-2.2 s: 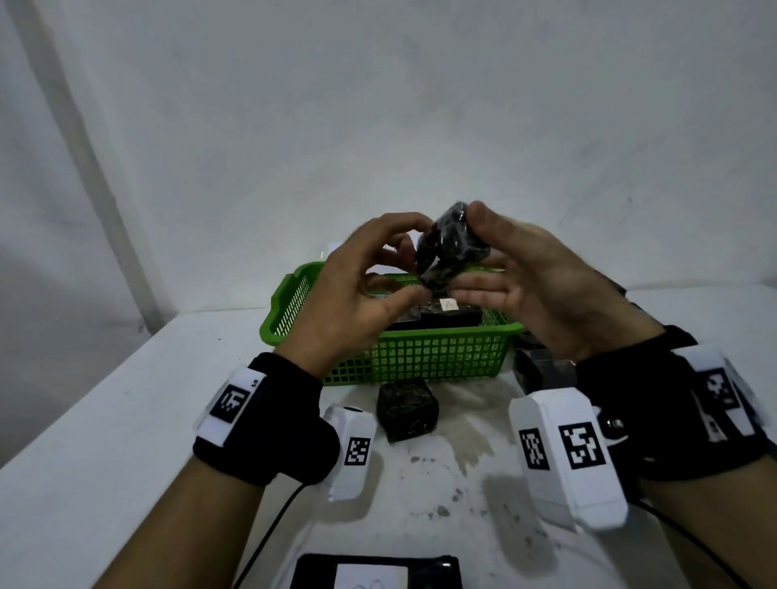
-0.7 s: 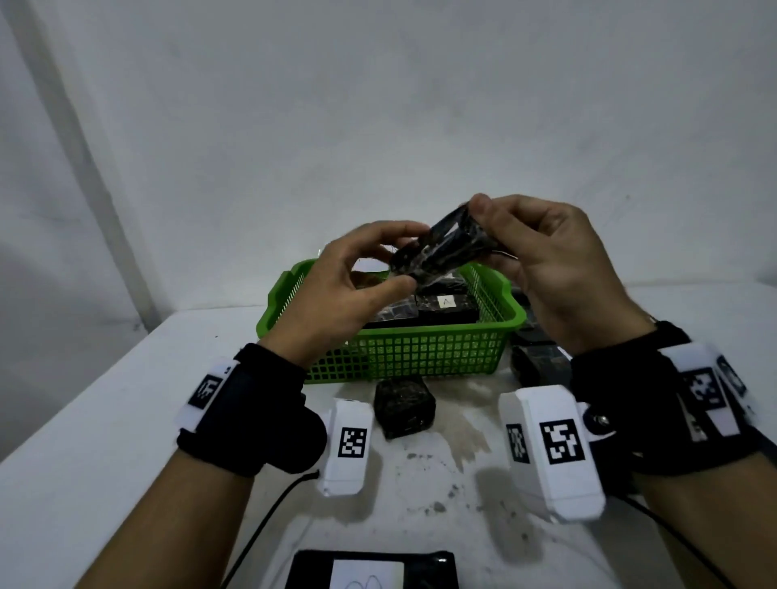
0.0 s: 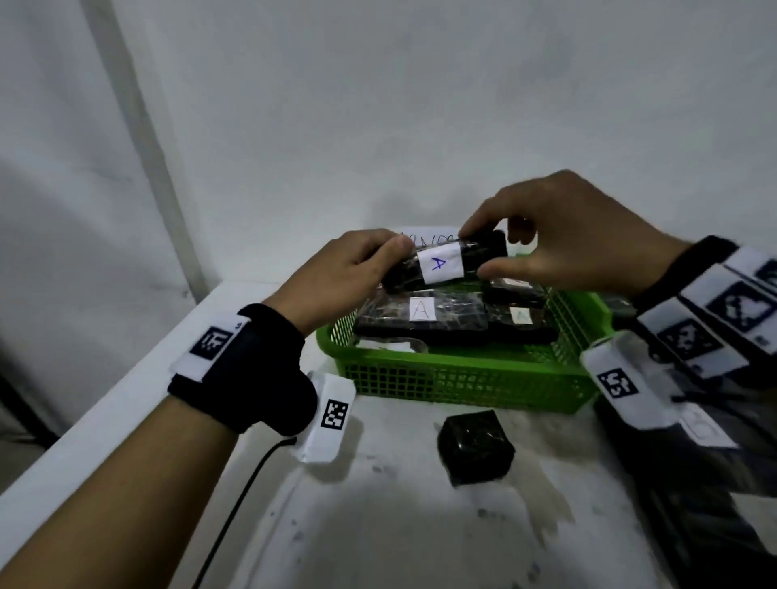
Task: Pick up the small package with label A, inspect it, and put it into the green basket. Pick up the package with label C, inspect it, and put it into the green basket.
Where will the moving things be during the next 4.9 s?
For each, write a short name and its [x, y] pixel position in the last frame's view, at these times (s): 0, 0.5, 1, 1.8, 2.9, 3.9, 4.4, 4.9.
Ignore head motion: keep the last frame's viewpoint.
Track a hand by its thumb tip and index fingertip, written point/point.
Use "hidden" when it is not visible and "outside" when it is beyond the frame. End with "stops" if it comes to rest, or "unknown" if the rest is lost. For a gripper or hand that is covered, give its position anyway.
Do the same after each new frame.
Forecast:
small black wrapped package labeled A: [443, 261] [413, 327] [406, 333] hidden hidden hidden hidden hidden
black cube-shaped package labeled C: [475, 447] [475, 447] [475, 447] [468, 453] [544, 305] [558, 313] [549, 305] [573, 320]
left hand: [405, 235]/[415, 256] [381, 295]/[400, 299] [399, 311]/[400, 318] [453, 380]/[455, 383] [530, 317]/[521, 301] [536, 339]/[544, 272] [518, 323]/[523, 260] [544, 322]/[544, 277]
right hand: [479, 276]/[460, 240] [436, 337]/[425, 317] [430, 327]/[410, 310] [483, 500]/[470, 426] [552, 321]/[561, 287] [569, 307]/[573, 296] [594, 290]/[575, 264] [579, 315]/[586, 306]

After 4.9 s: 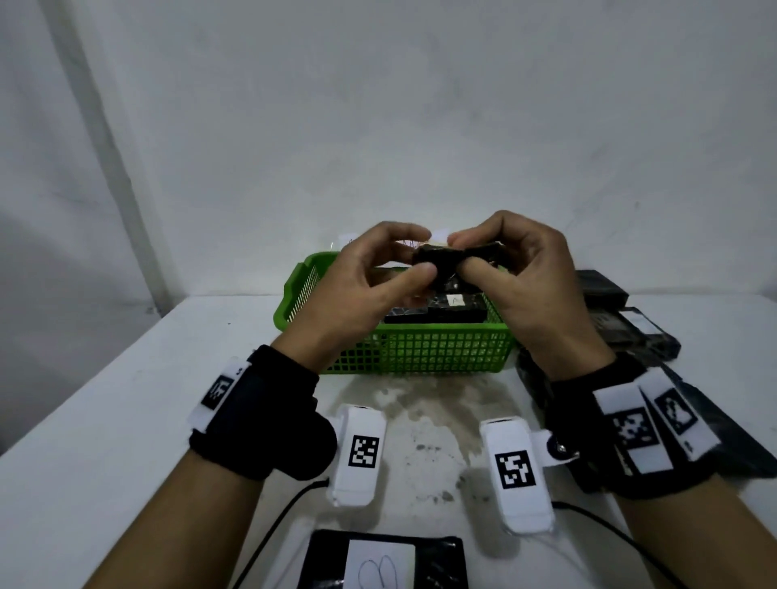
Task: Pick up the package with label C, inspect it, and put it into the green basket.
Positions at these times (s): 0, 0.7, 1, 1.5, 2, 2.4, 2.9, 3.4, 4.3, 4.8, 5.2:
black cube-shaped package labeled C: [456, 265] [459, 259] [441, 268] [449, 261] [462, 279] [460, 277] [451, 269] [477, 280] [422, 472] [428, 320] [441, 306]
left hand: [431, 263]/[431, 234] [416, 266]/[433, 231] [431, 276]/[425, 235] [430, 243]/[434, 258] [449, 289]/[446, 253] [447, 301]/[450, 247] [442, 290]/[440, 238] [465, 295]/[458, 254] [411, 406]/[406, 393] [415, 313]/[410, 304] [425, 299]/[425, 276]
right hand: [458, 259]/[456, 247] [466, 242]/[461, 239] [449, 248]/[434, 240] [438, 278]/[445, 218] [457, 279]/[460, 251] [461, 261]/[466, 252] [471, 229]/[455, 224] [473, 259]/[477, 257] [436, 457]/[424, 428] [438, 312]/[444, 316] [438, 301]/[451, 290]

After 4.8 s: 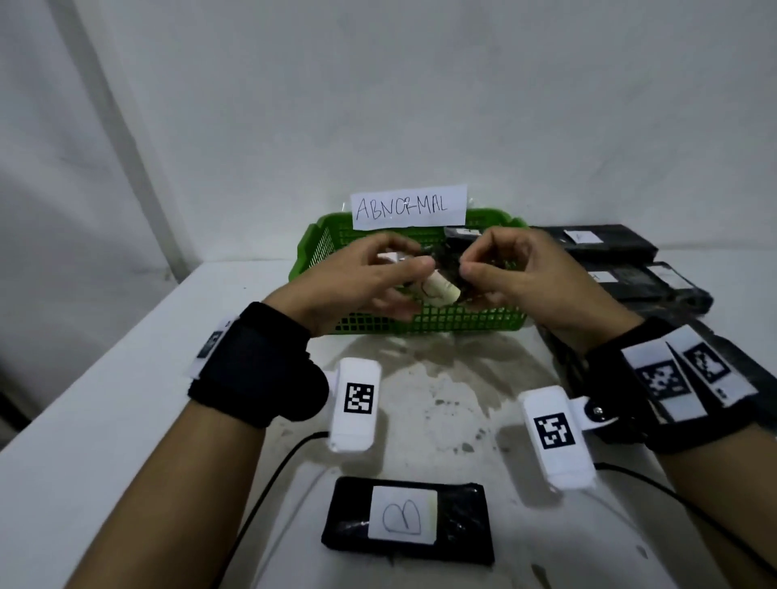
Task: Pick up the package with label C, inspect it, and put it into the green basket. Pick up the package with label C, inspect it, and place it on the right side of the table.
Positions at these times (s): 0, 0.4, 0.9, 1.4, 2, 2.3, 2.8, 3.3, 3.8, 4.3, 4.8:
black cube-shaped package labeled C: [447, 274] [461, 259] [455, 264] [438, 253] [435, 226] [426, 216] [413, 274] [412, 286] [420, 279] stops
flat black package labeled B: [407, 519] [407, 519] [407, 519] [407, 519] [407, 519] [407, 519] [407, 519] [407, 519] [407, 519] [407, 519] [421, 296]
left hand: [434, 266]/[427, 259] [444, 251]/[444, 227] [447, 285]/[439, 210] [430, 264]/[429, 212] [423, 225]/[405, 172] [401, 206]/[394, 186] [386, 268]/[386, 276] [391, 270]/[390, 280] [374, 239]/[378, 235] [423, 494]/[410, 435] [410, 321]/[395, 285]
right hand: [458, 266]/[464, 270] [458, 255]/[471, 242] [445, 254]/[455, 245] [456, 272]/[453, 214] [423, 248]/[443, 208] [428, 237]/[419, 201] [429, 283]/[424, 262] [425, 297]/[430, 282] [406, 259]/[434, 235] [454, 490]/[465, 453] [460, 303]/[459, 289]

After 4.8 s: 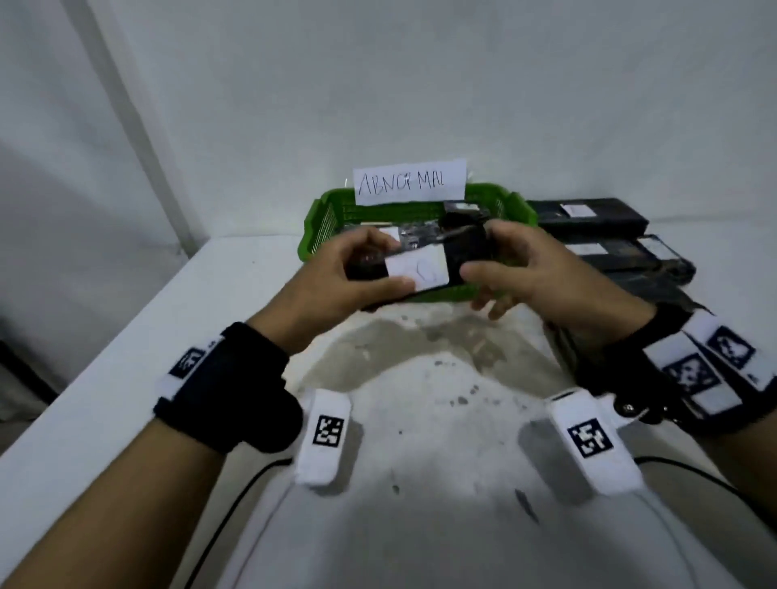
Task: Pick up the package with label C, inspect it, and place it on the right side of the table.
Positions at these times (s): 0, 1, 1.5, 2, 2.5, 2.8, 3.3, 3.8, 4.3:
flat black package labeled B: [422, 265] [471, 176] [474, 177] [477, 178] [485, 180] [495, 163] [519, 169] [501, 188] [504, 181]
left hand: [413, 287]/[399, 256] [449, 164]/[447, 169] [459, 185]/[446, 160] [462, 167]/[450, 165] [452, 188]/[449, 150] [450, 174]/[457, 127] [465, 183]/[490, 163] [482, 231]/[488, 214] [482, 237]/[480, 175]
right hand: [457, 271]/[457, 259] [480, 164]/[485, 170] [481, 186]/[498, 146] [482, 174]/[492, 174] [504, 164]/[514, 137] [524, 140]/[532, 134] [499, 174]/[529, 111] [501, 168]/[518, 130] [529, 142]/[514, 143]

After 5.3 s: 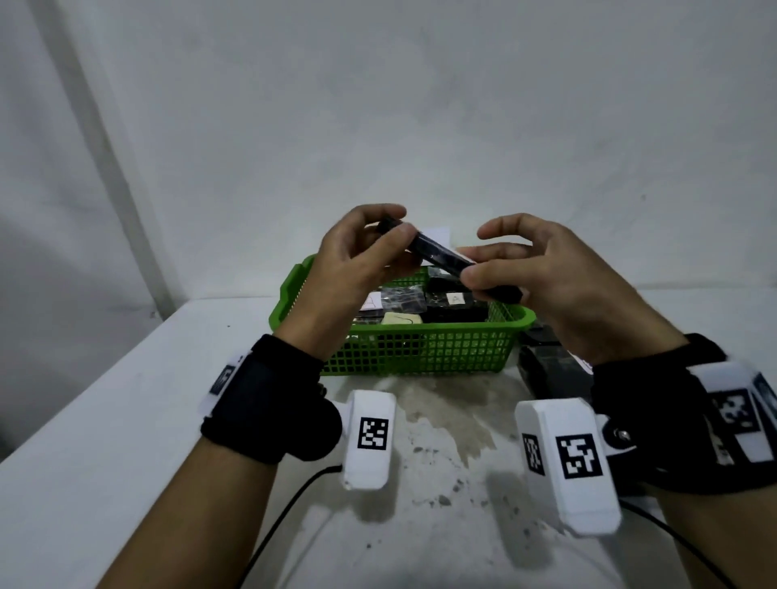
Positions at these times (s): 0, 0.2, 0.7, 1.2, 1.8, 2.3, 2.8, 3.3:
flat black package labeled B: [447, 260] [433, 255] [449, 263] [751, 306] [718, 388] [732, 384] hidden hidden
left hand: [407, 228]/[404, 213] [414, 235]/[405, 211] [423, 220]/[414, 211] [692, 362]/[640, 304] [677, 417]/[647, 372] [643, 346]/[621, 338] [472, 300]/[466, 314] [382, 291]/[378, 304]
right hand: [460, 278]/[472, 235] [454, 300]/[460, 245] [447, 303]/[460, 246] [733, 310]/[754, 292] [692, 390]/[703, 381] [687, 300]/[693, 309] [510, 265]/[535, 282] [430, 262]/[453, 276]

